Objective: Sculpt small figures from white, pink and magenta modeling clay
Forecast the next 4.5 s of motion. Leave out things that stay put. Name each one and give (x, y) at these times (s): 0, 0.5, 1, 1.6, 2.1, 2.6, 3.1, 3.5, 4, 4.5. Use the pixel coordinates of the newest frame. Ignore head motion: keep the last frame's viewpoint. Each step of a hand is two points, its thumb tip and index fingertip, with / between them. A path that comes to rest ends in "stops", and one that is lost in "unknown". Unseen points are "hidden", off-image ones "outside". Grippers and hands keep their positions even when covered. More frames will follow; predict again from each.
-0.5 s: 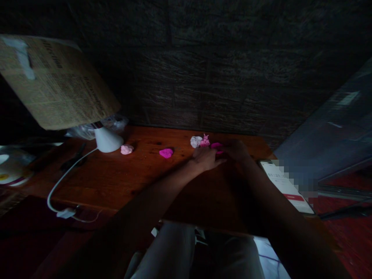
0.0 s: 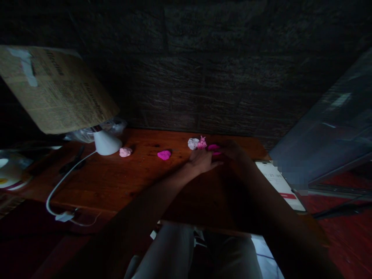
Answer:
left hand: (223, 163)/(213, 155) (224, 162)/(214, 152) (219, 161)/(213, 150) (214, 161)/(208, 154) (212, 148)/(210, 147) (209, 149)/(211, 148) (209, 149)/(211, 150) (210, 150)/(212, 149) (212, 149)/(212, 150) (213, 149)/(213, 149)

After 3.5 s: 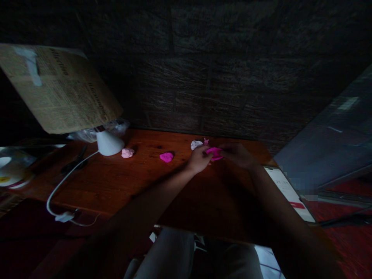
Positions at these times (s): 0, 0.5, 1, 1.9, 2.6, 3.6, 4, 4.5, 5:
flat leaf-shaped magenta clay piece: (214, 153) (216, 154) (215, 154) (215, 154) (216, 152) (214, 152) (215, 145) (216, 143) (217, 150)
left hand: (213, 153)/(215, 153) (216, 153)/(216, 154) (217, 153)/(217, 153) (215, 154)/(216, 145) (214, 151)/(213, 144) (215, 153)/(215, 145) (212, 147)/(216, 139) (211, 146)/(216, 136) (215, 148)/(215, 146)
right hand: (216, 152)/(214, 153) (218, 153)/(215, 152) (218, 153)/(218, 149) (216, 154)/(217, 150) (218, 152)/(218, 148) (215, 153)/(215, 151) (220, 146)/(216, 142) (221, 143)/(216, 140) (220, 148)/(218, 150)

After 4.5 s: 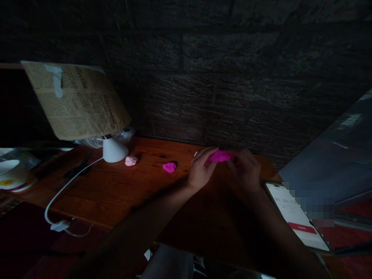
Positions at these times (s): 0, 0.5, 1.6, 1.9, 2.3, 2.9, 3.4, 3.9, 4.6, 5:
flat leaf-shaped magenta clay piece: (220, 157) (220, 163) stops
magenta clay lump: (169, 167) (169, 167) (169, 167) (169, 167) (169, 167) (169, 167) (172, 165) (180, 173) (191, 173) (194, 171)
left hand: (215, 160)/(220, 150) (219, 161)/(219, 159) (240, 207)/(225, 206) (239, 207)/(225, 206) (240, 206)/(225, 206) (240, 207)/(225, 206) (182, 170)/(178, 158) (180, 180)/(178, 169) (195, 171)/(190, 178) (194, 169)/(187, 178)
right hand: (225, 157)/(221, 153) (224, 162)/(222, 163) (227, 162)/(226, 166) (231, 163)/(231, 171) (229, 165)/(228, 169) (230, 162)/(230, 169) (236, 154)/(235, 164) (189, 177)/(189, 172) (190, 176)/(195, 177) (193, 172)/(198, 180)

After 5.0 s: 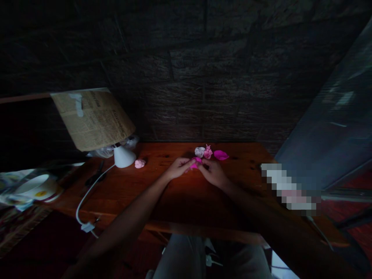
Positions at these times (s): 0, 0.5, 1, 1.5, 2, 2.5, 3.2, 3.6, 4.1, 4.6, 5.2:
magenta clay lump: (196, 163) (194, 164) (196, 164) (195, 159) (189, 165) (188, 162) (189, 164) (187, 166) (185, 169) stops
left hand: (195, 160)/(191, 170) (194, 160)/(190, 169) (192, 164)/(195, 158) (193, 164)/(196, 159) (192, 164)/(193, 163) (190, 162)/(192, 156) (193, 170)/(194, 162) (188, 166)/(191, 162) (187, 167)/(189, 164) (192, 166)/(193, 165) (190, 166)/(191, 168)

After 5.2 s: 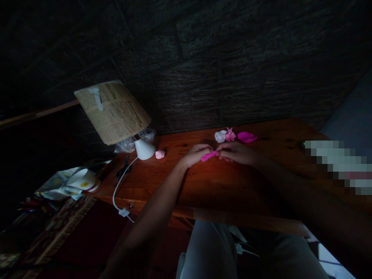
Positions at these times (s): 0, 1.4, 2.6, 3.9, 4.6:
left hand: (213, 151)/(214, 154) (207, 145)/(207, 145) (217, 155)/(217, 149) (215, 151)/(216, 153) (215, 151)/(210, 155)
right hand: (216, 154)/(215, 157) (215, 149)/(215, 153) (215, 151)/(212, 150) (211, 148)/(213, 157) (211, 150)/(213, 158)

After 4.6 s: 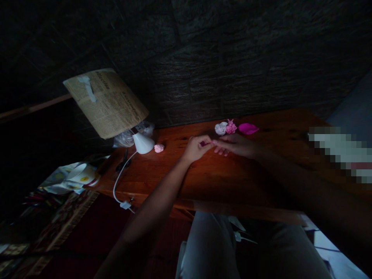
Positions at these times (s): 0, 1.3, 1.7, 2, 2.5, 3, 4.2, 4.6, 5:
left hand: (215, 143)/(210, 147) (216, 144)/(219, 141) (216, 144)/(217, 142) (216, 144)/(217, 142) (216, 143)/(217, 144) (216, 143)/(215, 146) (215, 141)/(215, 138) (215, 142)/(217, 141) (215, 142)/(216, 142)

